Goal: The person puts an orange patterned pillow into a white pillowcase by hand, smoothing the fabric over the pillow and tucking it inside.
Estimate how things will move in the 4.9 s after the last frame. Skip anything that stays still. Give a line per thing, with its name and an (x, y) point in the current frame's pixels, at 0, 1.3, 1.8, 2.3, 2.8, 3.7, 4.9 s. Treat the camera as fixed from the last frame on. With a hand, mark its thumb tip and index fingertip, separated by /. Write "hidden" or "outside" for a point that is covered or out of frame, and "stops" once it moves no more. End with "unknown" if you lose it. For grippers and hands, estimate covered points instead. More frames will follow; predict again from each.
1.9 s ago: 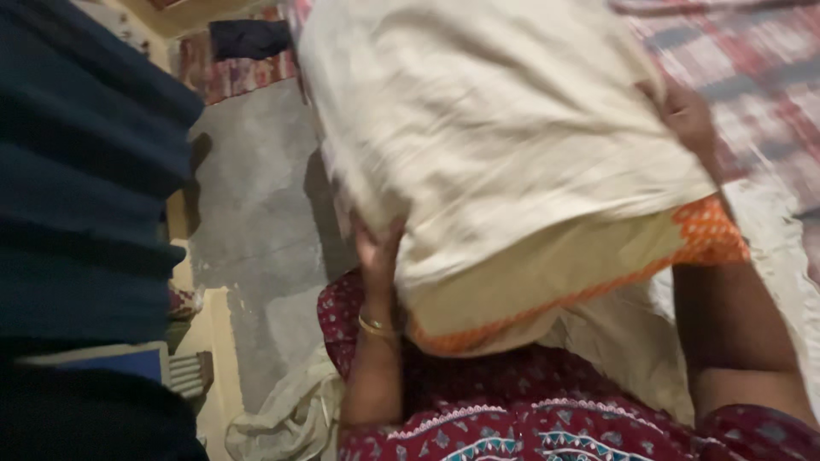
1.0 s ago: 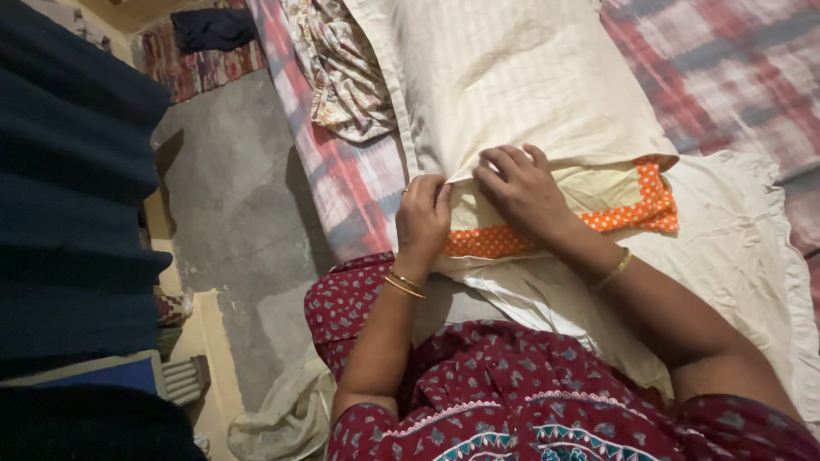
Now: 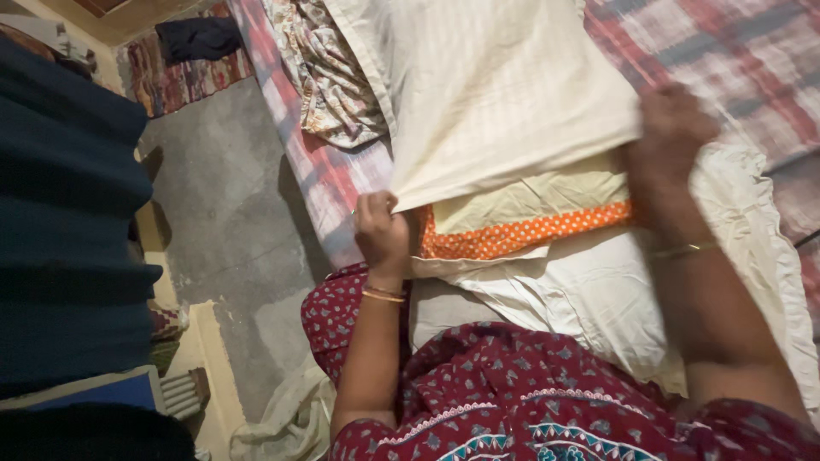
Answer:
white striped pillowcase: (493, 83) (513, 100) (516, 102) (510, 106) (496, 101) (504, 70) (500, 83)
pillow with orange dotted border: (532, 209) (542, 210) (550, 205) (546, 217) (520, 222) (543, 155) (560, 187)
left hand: (392, 212)/(391, 201) (513, 274)/(510, 257) (506, 268)/(495, 265) (486, 271)/(473, 268) (631, 205)/(639, 200) (489, 153)/(519, 107) (420, 236)/(420, 242)
right hand: (634, 121)/(638, 116) (627, 203)/(628, 191) (530, 272)/(526, 254) (670, 222)/(694, 212) (657, 239)/(696, 232) (659, 254)/(699, 267) (467, 209)/(456, 165)

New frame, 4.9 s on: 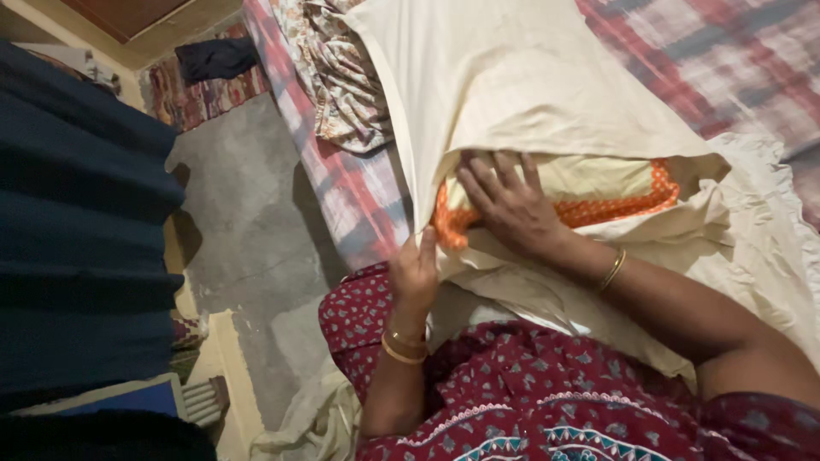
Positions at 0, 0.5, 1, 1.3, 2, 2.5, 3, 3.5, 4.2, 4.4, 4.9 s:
white striped pillowcase: (506, 83) (504, 95) (486, 84) (484, 82) (491, 75) (484, 110) (488, 109) (483, 116) (483, 117) (482, 117) (483, 127)
pillow with orange dotted border: (570, 186) (564, 206) (571, 191) (567, 200) (530, 197) (436, 295) (559, 224) (540, 220) (538, 227) stops
left hand: (429, 239)/(429, 245) (419, 296)/(404, 293) (575, 141)/(579, 123) (598, 146)/(587, 131) (524, 145)/(528, 131) (610, 273)/(610, 267) (515, 234)/(520, 216) (567, 275)/(572, 251) (550, 300)/(536, 286) (544, 292)/(535, 284) (463, 298)/(468, 276)
right hand: (475, 210)/(463, 167) (481, 232)/(470, 219) (559, 220)/(597, 143) (550, 218)/(560, 164) (548, 223)/(542, 174) (546, 245)/(532, 207) (609, 228)/(623, 172) (647, 196)/(662, 188) (625, 233)/(642, 208) (562, 288)/(558, 256) (576, 236)/(570, 228)

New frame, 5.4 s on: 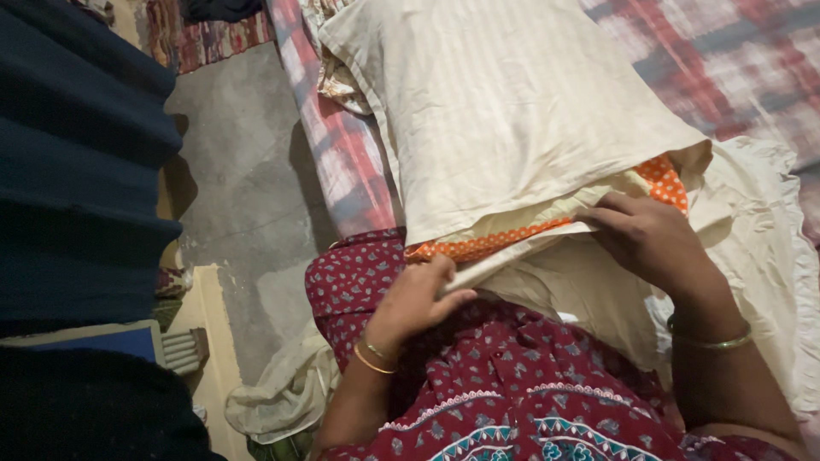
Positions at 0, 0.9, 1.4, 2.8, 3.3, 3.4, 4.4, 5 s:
white striped pillowcase: (506, 109) (504, 113) (504, 118) (516, 110) (519, 106) (519, 101) (518, 92) (518, 92)
pillow with orange dotted border: (545, 216) (574, 195) hidden (609, 186) (619, 183) (620, 181) (643, 176) (643, 176)
left hand: (468, 290)/(448, 278) (392, 260)/(364, 248) (421, 238)/(399, 206) (525, 242)/(510, 172) (531, 211)/(507, 141) (528, 186)/(507, 122) (503, 168)/(497, 132) (505, 170)/(499, 134)
right hand: (590, 231)/(580, 215) (671, 189)/(697, 164) (583, 179)/(602, 164) (693, 159)/(704, 186) (707, 125)/(724, 117) (649, 117)/(664, 98) (531, 147)/(530, 118) (533, 149)/(533, 121)

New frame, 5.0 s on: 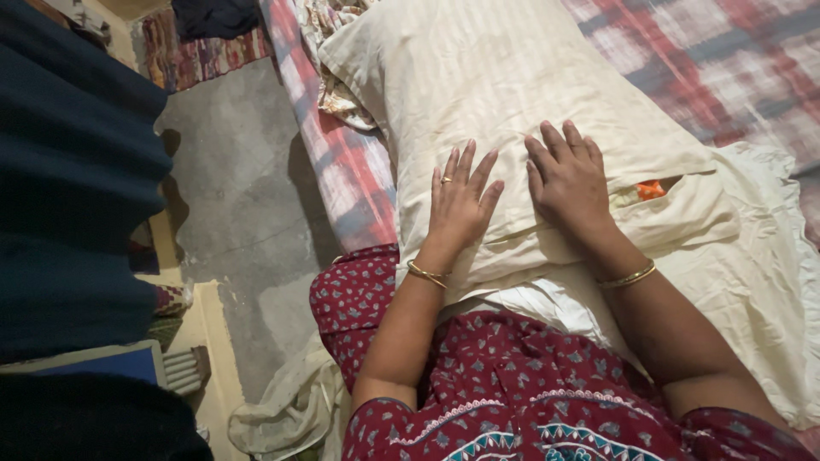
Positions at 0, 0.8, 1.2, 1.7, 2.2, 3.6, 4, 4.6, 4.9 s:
pillow with orange dotted border: (637, 193) (637, 193) (637, 193) (637, 193) (631, 193) (621, 194) (614, 195) (576, 209) (590, 200)
left hand: (502, 186)/(495, 151) (499, 185)/(492, 151) (499, 185)/(491, 150) (495, 195)/(483, 159) (436, 257)/(428, 242) (422, 238)/(411, 223) (451, 254)/(443, 244) (432, 239)/(426, 234) (447, 230)/(439, 225)
right hand: (529, 165)/(529, 139) (525, 166)/(526, 139) (526, 166)/(527, 138) (524, 166)/(525, 140) (499, 216)/(493, 195) (495, 237)/(489, 213) (482, 248)/(474, 225) (593, 238)/(600, 223) (651, 205)/(668, 195)

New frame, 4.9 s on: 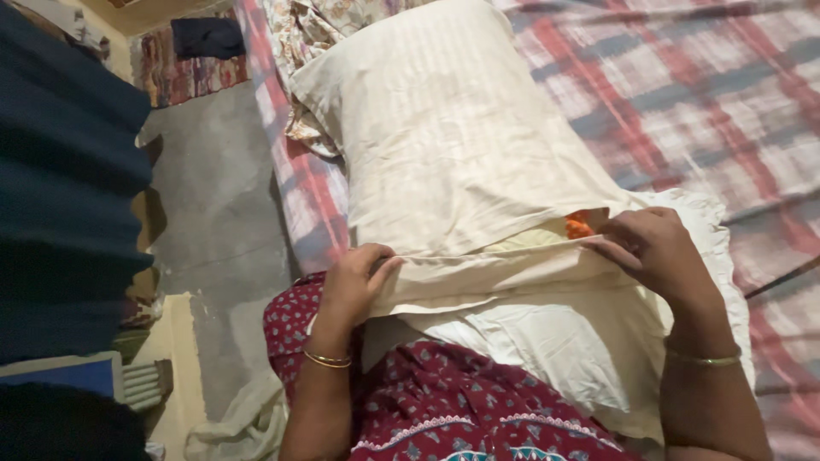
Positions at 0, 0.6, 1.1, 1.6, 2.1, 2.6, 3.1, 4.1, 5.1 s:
white striped pillowcase: (448, 147) (455, 153) (442, 148) (432, 151) (425, 151) (415, 150) (425, 136) (442, 133) (445, 137)
pillow with orange dotted border: (532, 237) (528, 236) (514, 224) (502, 229) (497, 236) (497, 221) (507, 213) (540, 188) (540, 188)
left hand: (397, 260)/(390, 255) (384, 245)/(371, 233) (365, 219)/(357, 217) (361, 225)/(354, 223) (359, 227)/(350, 224) (352, 223)/(343, 214) (423, 205)/(404, 158) (444, 219)/(441, 186) (446, 248)/(435, 236)
right hand: (587, 244)/(602, 235) (485, 179)/(483, 157) (512, 140)/(536, 114) (654, 40)/(726, 15) (510, 139)/(515, 175) (501, 141)/(512, 161) (499, 167)/(512, 144) (501, 174)/(510, 150) (453, 245)/(452, 221)

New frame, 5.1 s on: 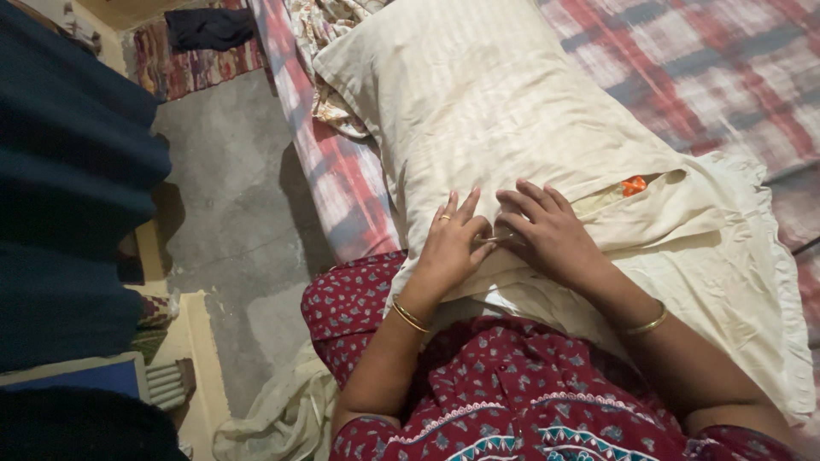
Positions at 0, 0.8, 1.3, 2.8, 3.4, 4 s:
pillow with orange dotted border: (612, 195) (612, 195) (612, 195) (624, 182) hidden hidden
left hand: (495, 247)/(483, 235) (489, 225)/(477, 198) (490, 225)/(479, 198) (392, 287)/(392, 277) (385, 265)/(382, 256) (482, 266)/(471, 250)
right hand: (504, 245)/(503, 220) (500, 236)/(501, 216) (511, 227)/(507, 203) (687, 171)/(686, 161) (630, 159)/(630, 147) (531, 238)/(531, 219)

